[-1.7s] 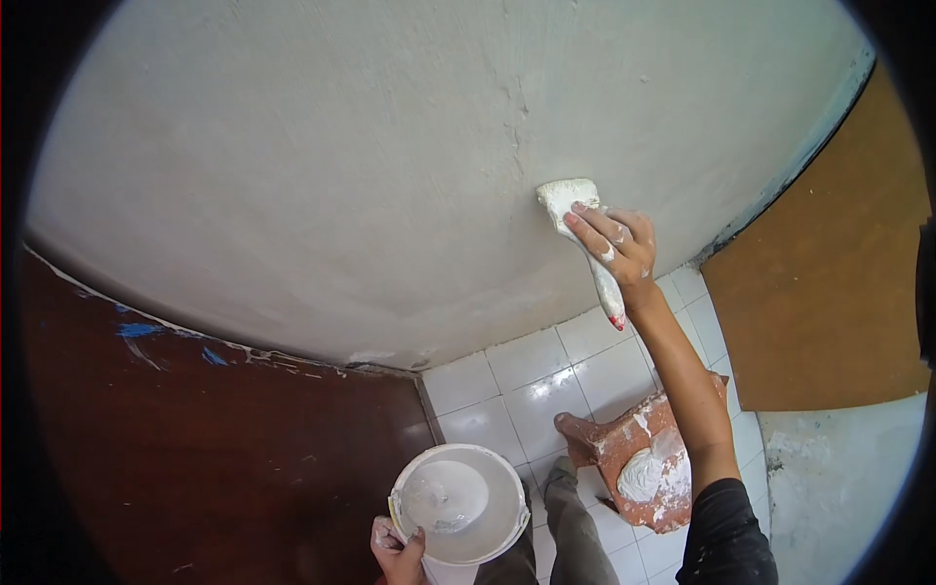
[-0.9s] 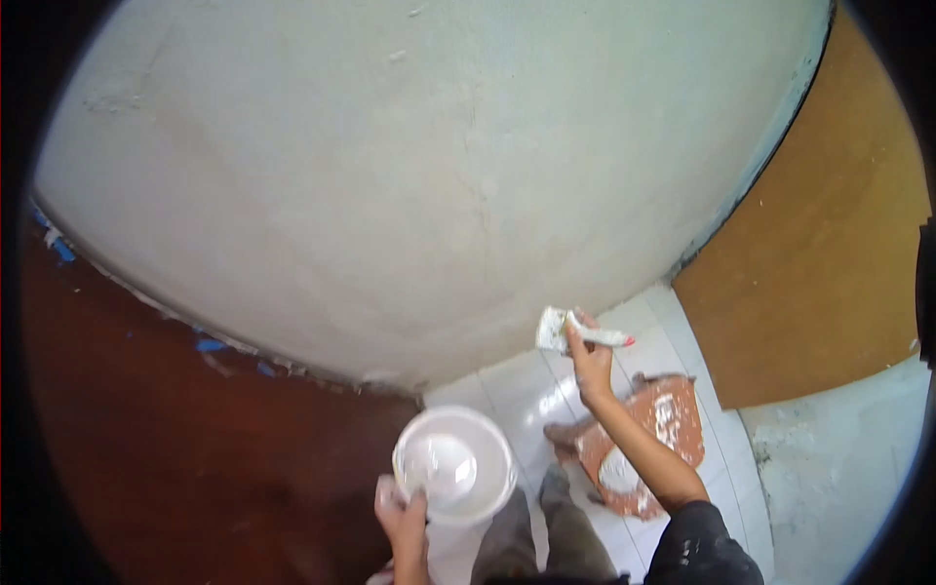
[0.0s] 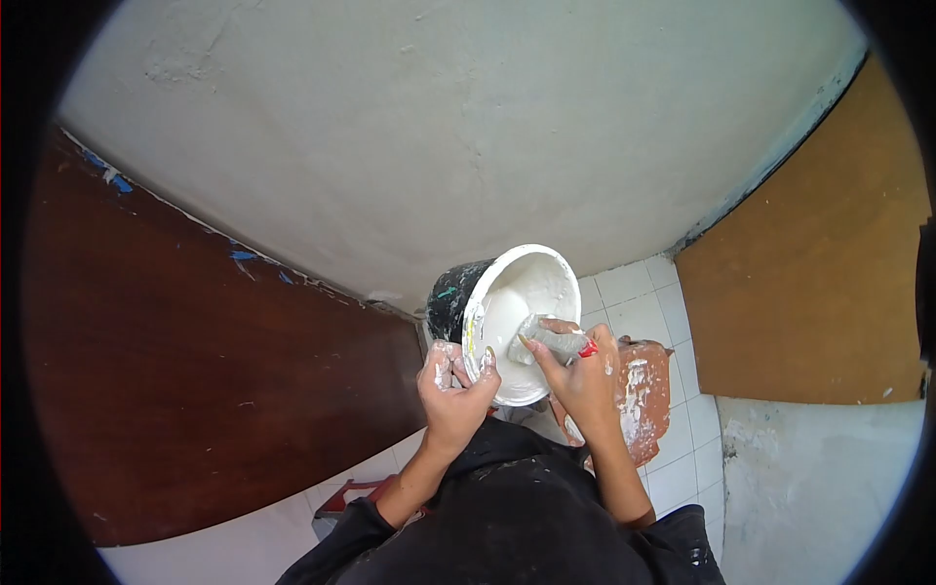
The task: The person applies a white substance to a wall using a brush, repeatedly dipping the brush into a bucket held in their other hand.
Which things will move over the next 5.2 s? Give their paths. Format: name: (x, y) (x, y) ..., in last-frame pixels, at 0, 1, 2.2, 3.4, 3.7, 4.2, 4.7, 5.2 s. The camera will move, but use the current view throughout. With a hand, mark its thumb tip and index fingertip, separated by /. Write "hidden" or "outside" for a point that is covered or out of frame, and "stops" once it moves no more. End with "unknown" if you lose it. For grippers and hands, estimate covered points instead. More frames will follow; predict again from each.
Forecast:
white paintbrush with red tip: (553, 342) (649, 242) (594, 170) (592, 104) (584, 122) (561, 178) (571, 55) outside
paint bucket with white interior: (512, 323) (529, 306) (466, 268) (430, 291) (424, 287) (423, 276) (423, 274) (420, 311)
left hand: (492, 359)/(471, 359) (496, 311)/(478, 317) (431, 270)/(412, 270) (395, 298)/(381, 297) (387, 294)/(375, 289) (388, 282)/(377, 274) (386, 282)/(373, 278) (385, 321)/(369, 322)
right hand: (533, 345)/(550, 327) (656, 231)/(657, 230) (599, 156)/(608, 154) (599, 89)/(607, 81) (583, 104)/(594, 103) (570, 161)/(578, 157) (577, 34)/(588, 30) outside

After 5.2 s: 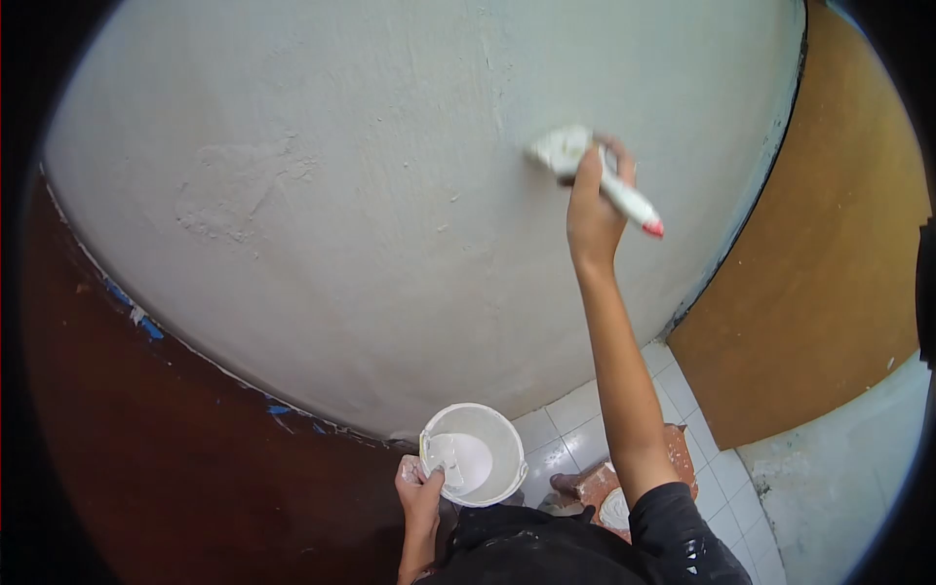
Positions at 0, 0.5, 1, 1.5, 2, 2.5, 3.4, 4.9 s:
white paintbrush with red tip: (591, 171) (583, 250) (585, 235) (598, 126) (579, 0) outside (544, 138) (357, 203)
paint bucket with white interior: (472, 455) (484, 480) (502, 485) (502, 482) (476, 463) (485, 480) (490, 511) (448, 507)
left hand: (441, 468)/(427, 471) (455, 496)/(441, 500) (474, 501)/(458, 510) (472, 499)/(461, 500) (446, 486)/(438, 491) (462, 511)/(451, 517) (467, 533)/(457, 542) (427, 525)/(417, 532)
right hand: (592, 151)/(596, 138) (580, 235)/(585, 225) (581, 220)/(591, 209) (584, 116)/(579, 100) (595, 13)/outside outside (559, 145)/(519, 115) (373, 196)/(333, 193)

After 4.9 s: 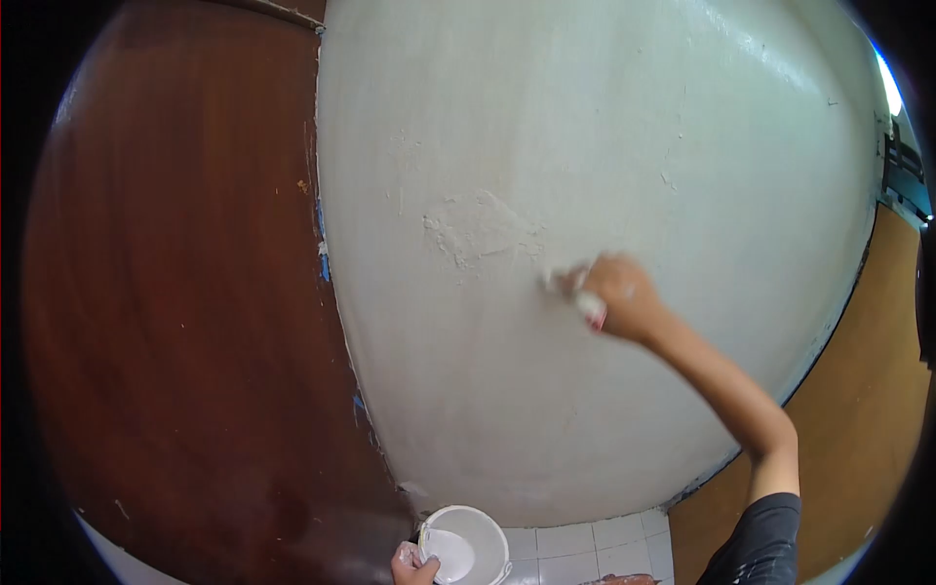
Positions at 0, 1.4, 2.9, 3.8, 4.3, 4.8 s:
white paintbrush with red tip: (573, 294) (528, 192) (507, 386) (470, 447) (426, 449) (410, 400)
paint bucket with white interior: (464, 547) (437, 544) (424, 554) (417, 556) (419, 565) (423, 572)
left hand: (434, 555)/(422, 557) (412, 549)/(394, 550) (393, 558)/(380, 556) (388, 563)/(374, 560) (394, 574)/(381, 573) (402, 583)/(389, 584)
right hand: (583, 295)/(563, 280) (536, 201)/(506, 171) (514, 388)/(495, 363) (476, 449)/(460, 433) (433, 452)/(415, 436) (419, 398)/(400, 379)

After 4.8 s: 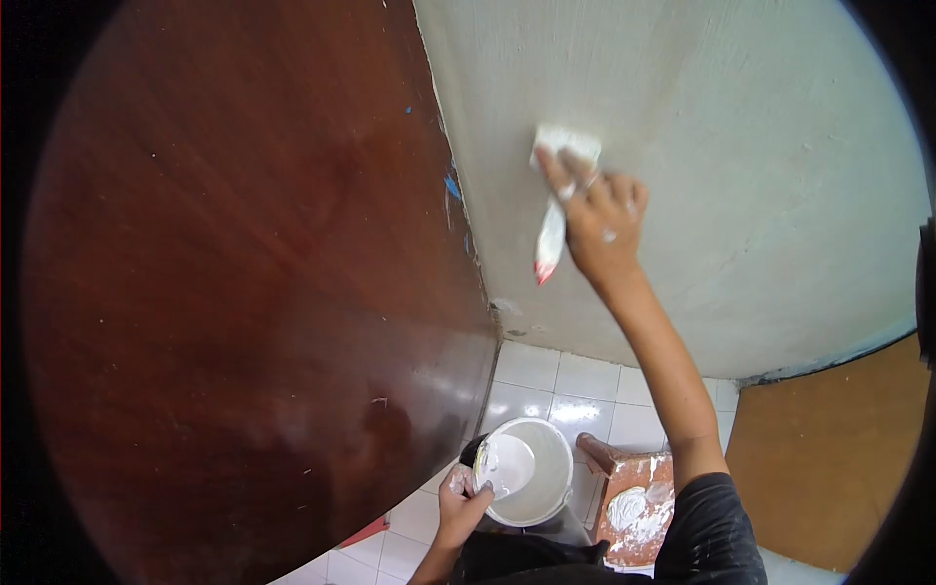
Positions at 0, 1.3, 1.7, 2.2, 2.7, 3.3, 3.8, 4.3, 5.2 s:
white paintbrush with red tip: (560, 190) (562, 295) (594, 330) (688, 440) (664, 471) (721, 464) (778, 389) (849, 283) (804, 308)
paint bucket with white interior: (522, 471) (499, 500) (509, 488) (598, 430) (647, 458) (674, 447) (658, 405) (660, 398) (681, 402)
left hand: (491, 485)/(474, 490) (461, 504)/(454, 503) (474, 490)/(460, 489) (549, 442)/(534, 442) (603, 486)/(589, 484) (635, 460)/(626, 454) (621, 398)/(616, 387) (626, 391)/(617, 384) (650, 398)/(644, 390)
right hand: (574, 189)/(545, 146) (568, 297)/(557, 276) (584, 326)/(593, 307) (679, 440)/(691, 413) (646, 477)/(661, 459) (709, 462)/(725, 446) (788, 386)/(786, 382) (860, 281)/(857, 280) (813, 305)/(813, 303)

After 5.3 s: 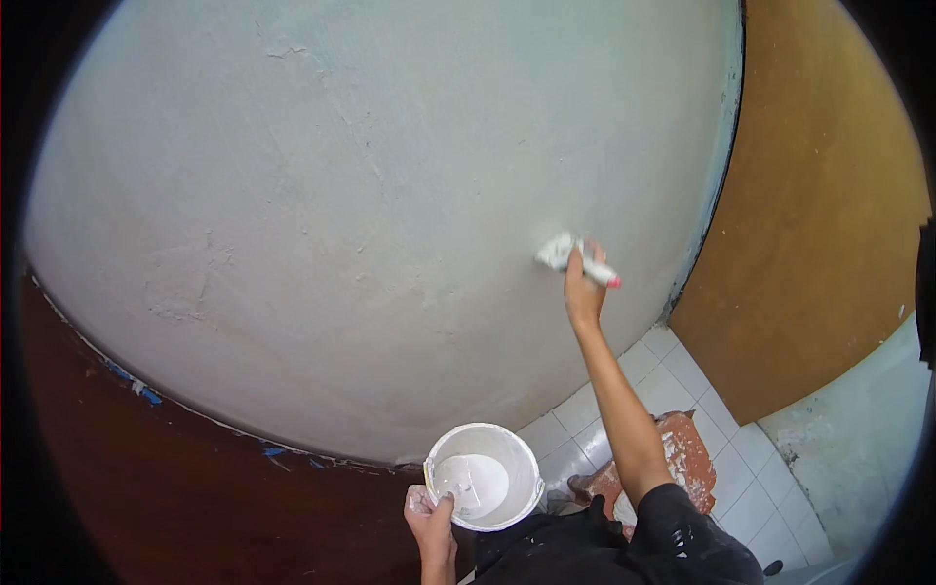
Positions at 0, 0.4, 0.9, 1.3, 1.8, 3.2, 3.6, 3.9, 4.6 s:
white paintbrush with red tip: (576, 259) (571, 193) (538, 144) (558, 305) (540, 241) (497, 261) (484, 257) (483, 279) (472, 305)
paint bucket with white interior: (483, 477) (479, 472) (480, 474) (476, 477) (456, 464) (426, 465) (422, 473) stops
left hand: (451, 493)/(435, 494) (450, 492)/(435, 491) (448, 493)/(435, 493) (445, 497)/(432, 498) (423, 480)/(410, 478) (392, 479)/(382, 472) (389, 489)/(379, 484) (386, 490)/(376, 485) (385, 491)/(372, 493)
right hand: (576, 249)/(584, 239) (571, 182)/(574, 169) (532, 130)/(539, 117) (559, 292)/(564, 283) (541, 228)/(549, 213) (492, 249)/(510, 230) (469, 241)/(487, 226) (478, 265)/(500, 247) (466, 292)/(488, 273)

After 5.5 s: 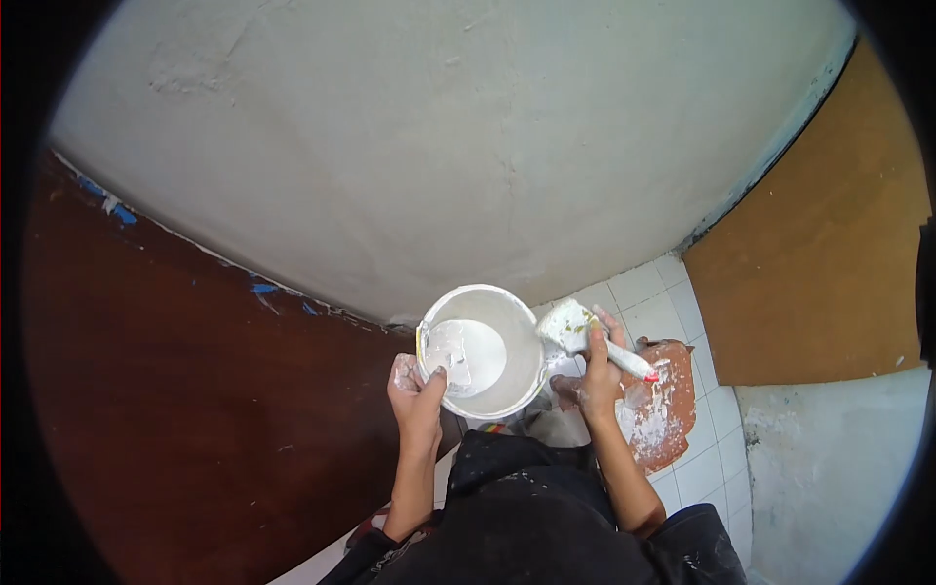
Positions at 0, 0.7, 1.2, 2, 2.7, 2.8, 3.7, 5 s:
white paintbrush with red tip: (591, 338) (554, 418) (580, 431) (677, 468) (686, 445) (692, 445) (798, 431) (848, 344)
paint bucket with white interior: (481, 351) (491, 395) (525, 404) (650, 464) (668, 440) (671, 438) (771, 447) (829, 384)
left hand: (441, 370)/(428, 366) (452, 412)/(440, 406) (488, 421)/(476, 417) (620, 490)/(608, 493) (640, 464)/(633, 462) (645, 462)/(635, 460) (756, 471)/(750, 463) (820, 405)/(817, 402)
right hand: (595, 328)/(595, 311) (551, 413)/(560, 386) (577, 429)/(592, 405) (673, 469)/(681, 449) (683, 444)/(694, 428) (690, 444)/(701, 429) (791, 430)/(796, 418) (853, 346)/(840, 331)

